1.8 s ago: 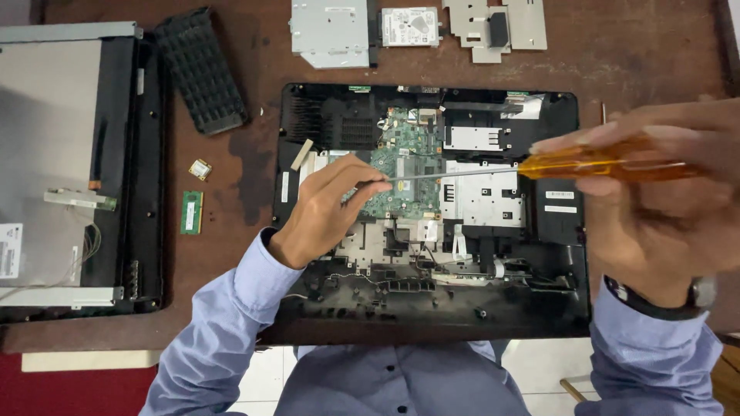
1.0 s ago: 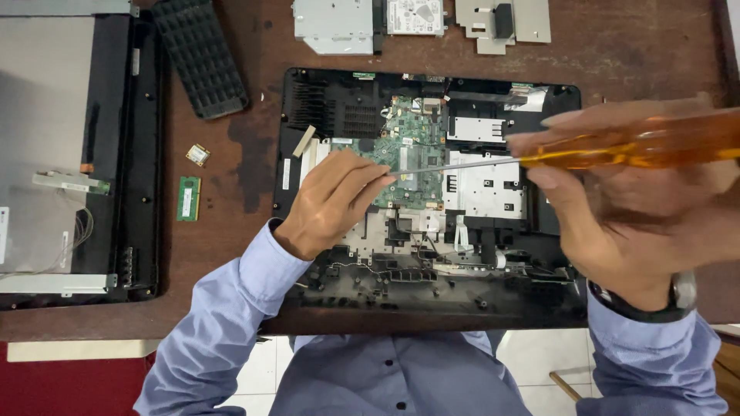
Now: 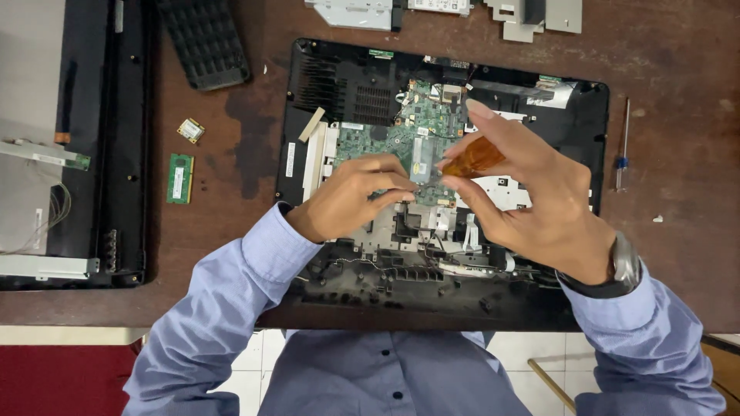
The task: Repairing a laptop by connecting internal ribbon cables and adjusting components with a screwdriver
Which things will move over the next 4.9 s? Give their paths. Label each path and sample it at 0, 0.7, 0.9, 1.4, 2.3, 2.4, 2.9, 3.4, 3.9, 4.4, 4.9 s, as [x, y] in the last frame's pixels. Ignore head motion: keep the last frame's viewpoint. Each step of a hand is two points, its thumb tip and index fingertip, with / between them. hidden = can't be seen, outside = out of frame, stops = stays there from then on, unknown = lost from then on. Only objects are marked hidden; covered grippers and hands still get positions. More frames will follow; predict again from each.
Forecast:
orange-handled screwdriver: [465, 163] [460, 160] [457, 161] [453, 164] [459, 164] [456, 164] [456, 177] [448, 172] [442, 169] [444, 166] [438, 175]
left hand: [413, 200]/[416, 193] [411, 197]/[413, 193] [409, 197]/[413, 192] [411, 198]/[413, 192] [454, 186]/[485, 96] [456, 192]/[486, 106] [457, 216]/[492, 113] [459, 201]/[491, 97] [445, 187]/[425, 164] [438, 191]/[458, 160] [442, 208]/[461, 170]
right hand: [450, 176]/[479, 112] [443, 175]/[469, 111] [440, 177]/[465, 116] [436, 186]/[455, 121] [441, 184]/[477, 143] [440, 188]/[471, 143] [436, 212]/[465, 156] [423, 207]/[453, 152] [431, 190]/[431, 152] [459, 171]/[437, 174] [446, 191]/[445, 171]

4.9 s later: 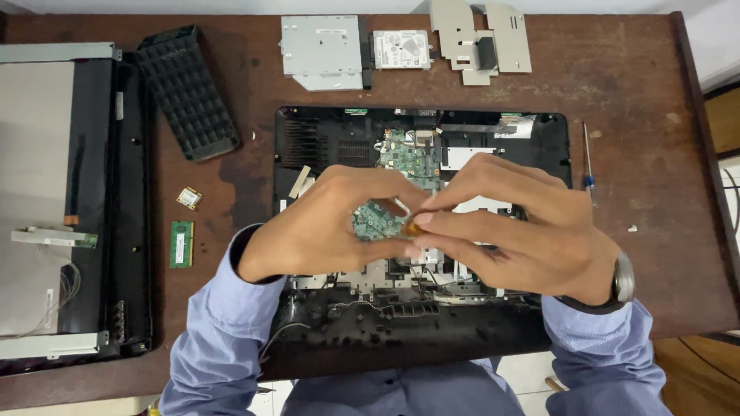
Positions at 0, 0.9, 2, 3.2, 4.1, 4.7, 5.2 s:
orange-handled screwdriver: [415, 226] [420, 234] [415, 227] [417, 233] [419, 227] [423, 183] [475, 182]
left hand: [424, 253]/[436, 218] [427, 250]/[431, 219] [422, 246]/[439, 222] [420, 251]/[435, 235] [428, 239]/[413, 221] [367, 204]/[378, 194] [392, 200]/[397, 189]
right hand: [423, 242]/[419, 226] [411, 267]/[419, 226] [446, 230]/[426, 240] [442, 244]/[429, 249] [417, 256]/[407, 222] [415, 198]/[411, 177] [466, 197]/[473, 173]

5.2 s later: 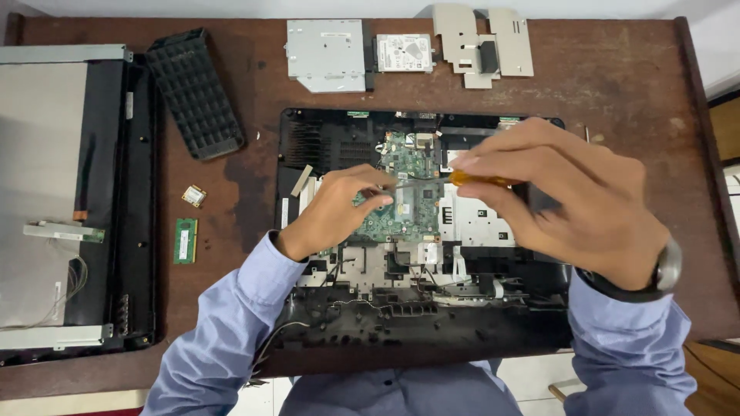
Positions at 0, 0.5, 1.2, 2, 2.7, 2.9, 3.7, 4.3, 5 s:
orange-handled screwdriver: [468, 178] [530, 199] [587, 207] [584, 207] [578, 113] [567, 70] [518, 67] [498, 70] [503, 70]
left hand: [391, 199]/[397, 188] [412, 208]/[413, 190] [423, 203]/[422, 189] [425, 202]/[425, 188] [426, 157]/[430, 135] [435, 141]/[439, 120] [429, 144]/[425, 113] stops
right hand: [460, 193]/[466, 168] [536, 215]/[552, 188] [602, 248]/[611, 195] [578, 224]/[603, 198] [553, 108]/[655, 52] [549, 69]/[639, 15] [508, 66]/[554, 22] [484, 70]/[517, 27] [486, 72]/[520, 27]

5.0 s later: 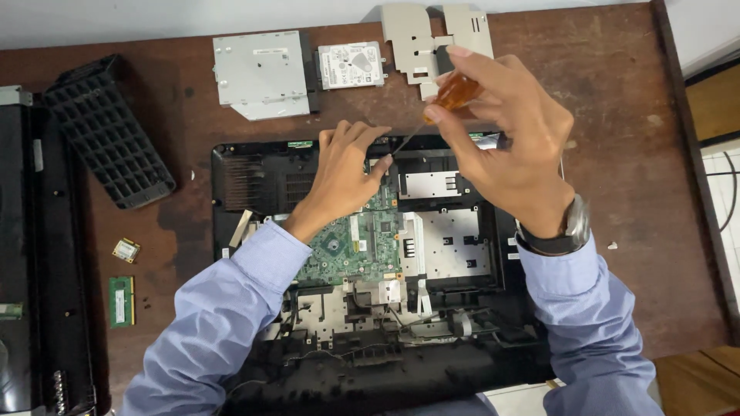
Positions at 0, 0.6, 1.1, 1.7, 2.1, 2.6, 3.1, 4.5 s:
orange-handled screwdriver: [445, 102] [470, 98] [492, 89] [494, 88] [512, 77] [506, 87] [502, 81] [440, 107]
left hand: [389, 158]/[389, 130] [395, 162]/[396, 140] [397, 150]/[398, 141] [397, 153]/[400, 140] [394, 148]/[397, 137] [397, 153]/[397, 143] [399, 166]/[391, 131] [387, 163]/[383, 165]
right hand: [429, 101]/[457, 55] [459, 94]/[505, 51] [488, 79]/[559, 32] [492, 82]/[563, 32] [520, 74]/[595, 6] [473, 88]/[575, 15] [487, 75]/[561, 16] [417, 117]/[450, 60]

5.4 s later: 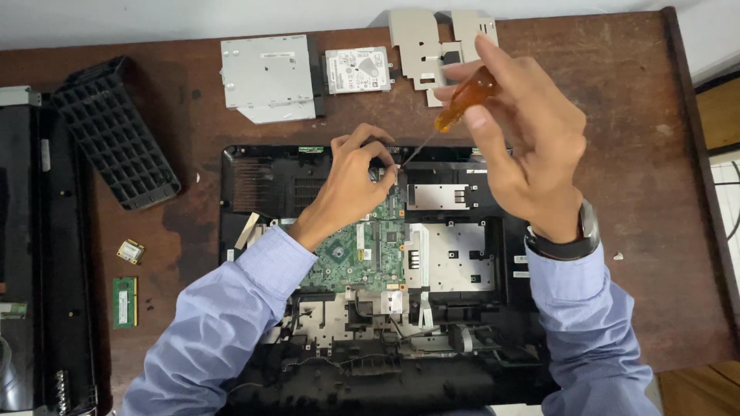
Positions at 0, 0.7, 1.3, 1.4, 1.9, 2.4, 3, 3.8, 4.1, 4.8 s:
orange-handled screwdriver: [456, 109] [450, 104] [449, 114] [448, 115] [454, 105] [452, 108] [462, 112] [436, 113] [434, 113] [426, 114]
left hand: [395, 169]/[391, 173] [393, 170]/[387, 173] [389, 172]/[386, 174] [390, 172]/[386, 175] [393, 170]/[388, 174] [391, 170]/[387, 174] [392, 171]/[387, 172] [390, 168]/[386, 172] [387, 171]/[388, 164] [437, 127]/[433, 100]
right hand: [478, 106]/[483, 47] [440, 111]/[479, 77] [440, 118]/[465, 84] [438, 123]/[461, 90] [464, 100]/[467, 67] [448, 106]/[479, 84] [444, 116]/[489, 76] [443, 103]/[433, 79] [409, 94]/[474, 84] [390, 79]/[474, 79]

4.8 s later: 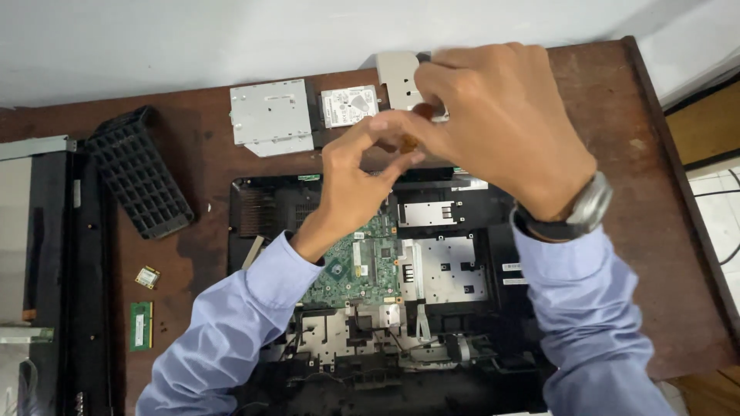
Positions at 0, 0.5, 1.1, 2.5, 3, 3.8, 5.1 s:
orange-handled screwdriver: [408, 141] [415, 146] [416, 127] [415, 138] [416, 134] [418, 134] [405, 137]
left hand: [420, 152]/[414, 129] [432, 162]/[410, 122] [420, 153]/[416, 128] [435, 157]/[416, 118] [425, 147]/[416, 103] [435, 155]/[417, 88] [413, 154]/[396, 114]
right hand: [374, 114]/[446, 110] [398, 136]/[446, 114] [404, 144]/[428, 96] [412, 177]/[436, 111] [431, 114]/[420, 110] [427, 99]/[437, 107] [399, 163]/[394, 120]

